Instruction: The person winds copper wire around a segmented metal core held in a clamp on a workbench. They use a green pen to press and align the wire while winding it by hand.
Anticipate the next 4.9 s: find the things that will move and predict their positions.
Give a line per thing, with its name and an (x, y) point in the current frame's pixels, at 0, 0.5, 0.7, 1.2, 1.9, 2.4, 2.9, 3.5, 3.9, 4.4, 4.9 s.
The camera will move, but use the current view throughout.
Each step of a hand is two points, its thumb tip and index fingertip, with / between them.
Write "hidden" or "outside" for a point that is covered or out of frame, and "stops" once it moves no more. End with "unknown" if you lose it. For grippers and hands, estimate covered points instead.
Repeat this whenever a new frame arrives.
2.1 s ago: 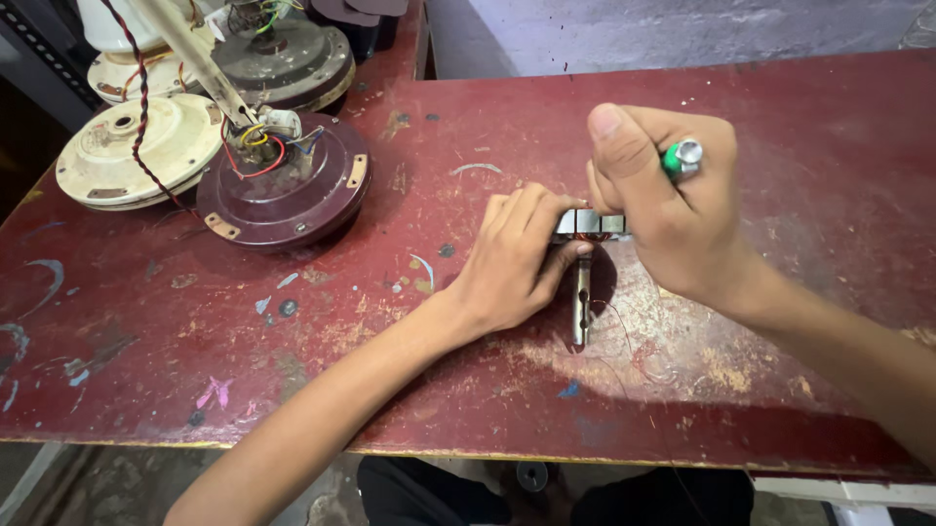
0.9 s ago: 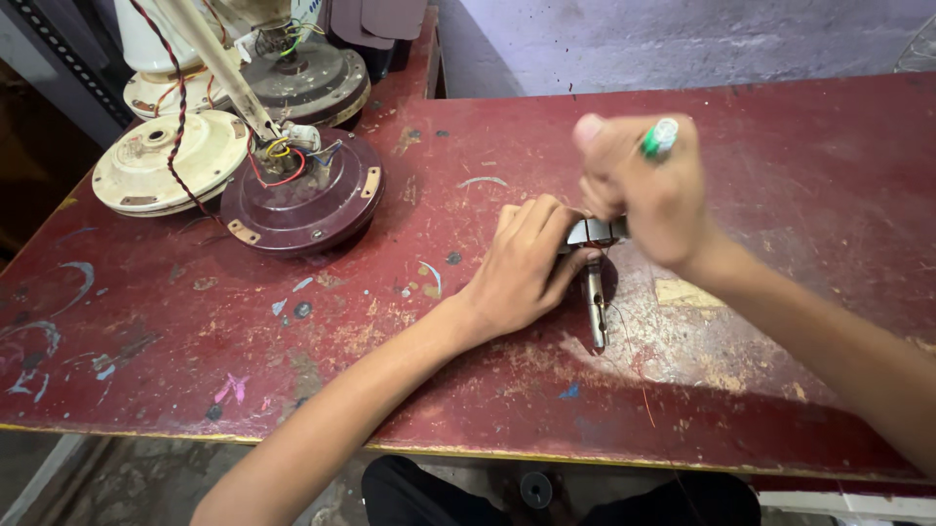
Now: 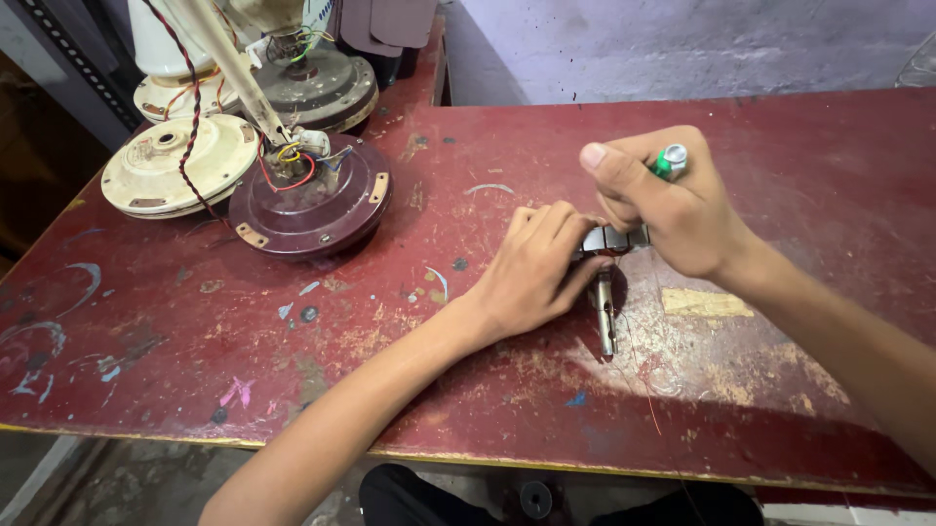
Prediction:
green pen-style tester screwdriver: (664, 167) (635, 163) (769, 158) (684, 247) (691, 246) (700, 250) (713, 227) (729, 246) stops
thin copper wire: (627, 328) (627, 328) (627, 328) (627, 328) (627, 328) (627, 328) (627, 328) (614, 330) (613, 330) (623, 311) (662, 252)
left hand: (606, 263)/(594, 234) (602, 260)/(590, 226) (601, 259)/(594, 222) (590, 258)/(594, 216) (597, 261)/(604, 217) (600, 261)/(603, 220) (589, 273)/(604, 222) (598, 273)/(596, 219) (600, 275)/(598, 206) (601, 258)/(600, 217) (606, 262)/(599, 223)
right hand: (601, 154)/(642, 222) (581, 157)/(628, 215) (682, 148)/(706, 212) (613, 281)/(620, 212) (620, 263)/(623, 224) (635, 258)/(633, 231) (681, 216)/(700, 225) (634, 334)/(655, 327) (627, 335)/(664, 354) (640, 318)/(671, 336) (687, 226)/(689, 272)

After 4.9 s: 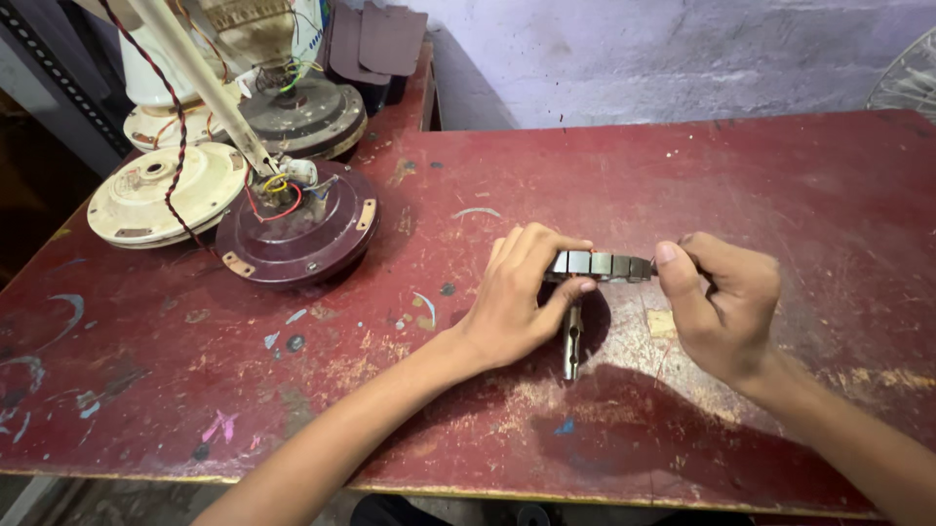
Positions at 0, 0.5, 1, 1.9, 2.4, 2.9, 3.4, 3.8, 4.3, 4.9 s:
segmented metal stator core with shaft: (581, 264) (578, 265) (579, 263) (572, 264) (554, 266) (574, 262) stops
thin copper wire: (648, 278) (616, 240) (599, 226) (593, 224) (557, 251) (550, 269) (551, 272) (560, 268) (570, 279) (563, 278)
left hand: (594, 286)/(586, 248) (594, 285)/(581, 253) (590, 284)/(578, 250) (602, 284)/(569, 249) (579, 283)/(577, 226) (546, 276)/(577, 240) (550, 252)/(577, 248) (561, 259)/(585, 242) (567, 265)/(586, 241) (556, 258)/(582, 215)
right hand: (672, 250)/(677, 295) (624, 201)/(651, 243) (587, 186)/(610, 215) (615, 210)/(614, 202) (573, 271)/(569, 256) (573, 278)/(562, 258) (561, 287)/(554, 267) (570, 280)/(569, 263) (575, 282)/(577, 283) (571, 281)/(575, 275)

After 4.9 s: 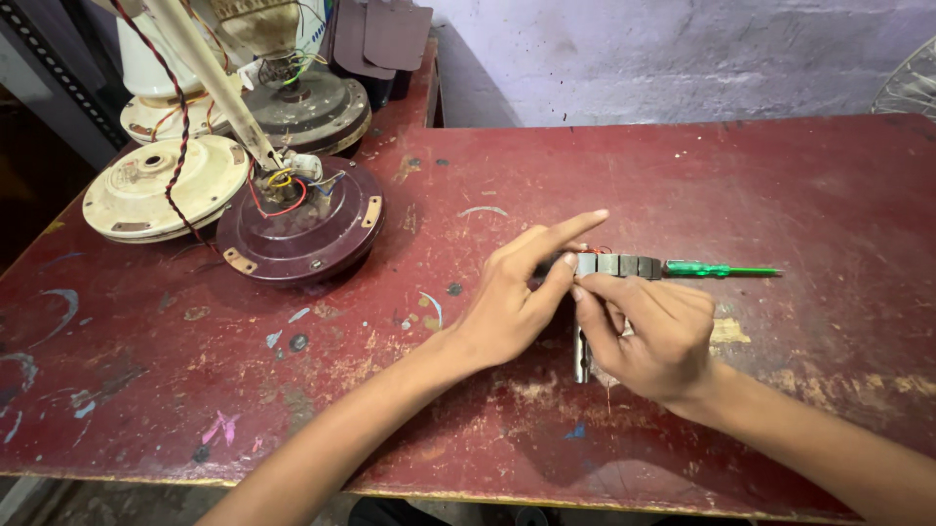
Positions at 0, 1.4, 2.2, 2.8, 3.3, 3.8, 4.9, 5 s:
green pen-style tester screwdriver: (720, 270) (720, 270) (720, 270) (715, 273) (713, 275) (807, 147) (660, 344) (662, 343)
thin copper wire: (575, 283) (567, 285) (600, 408) (603, 344) stops
left hand: (567, 263)/(593, 219) (561, 288)/(597, 248) (569, 292)/(596, 246) (605, 297)/(605, 252) (602, 296)/(600, 251) (598, 295)/(592, 252) (583, 295)/(580, 252) (584, 295)/(579, 248)
right hand: (581, 287)/(586, 281) (574, 296)/(577, 287) (581, 327)/(597, 328) (680, 215)/(682, 239) (736, 294)/(715, 262) (780, 133)/(815, 116) (634, 318)/(689, 339) (635, 317)/(685, 335)

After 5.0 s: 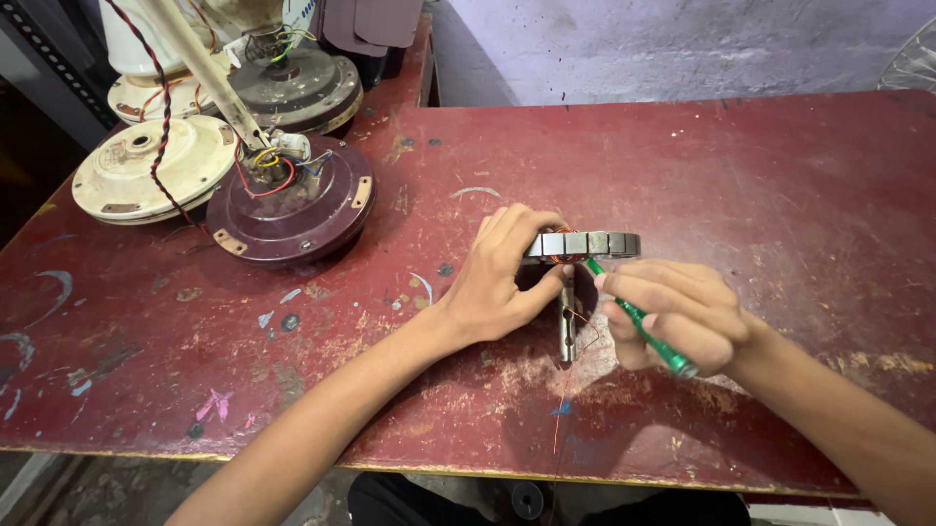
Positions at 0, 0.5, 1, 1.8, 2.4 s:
green pen-style tester screwdriver: (639, 319) (675, 261) (634, 301) (699, 243) (690, 236)
right hand: (613, 293)/(660, 310) (646, 265)/(699, 248) (610, 299)/(649, 286) (632, 225)/(659, 200) (637, 235)/(646, 222)

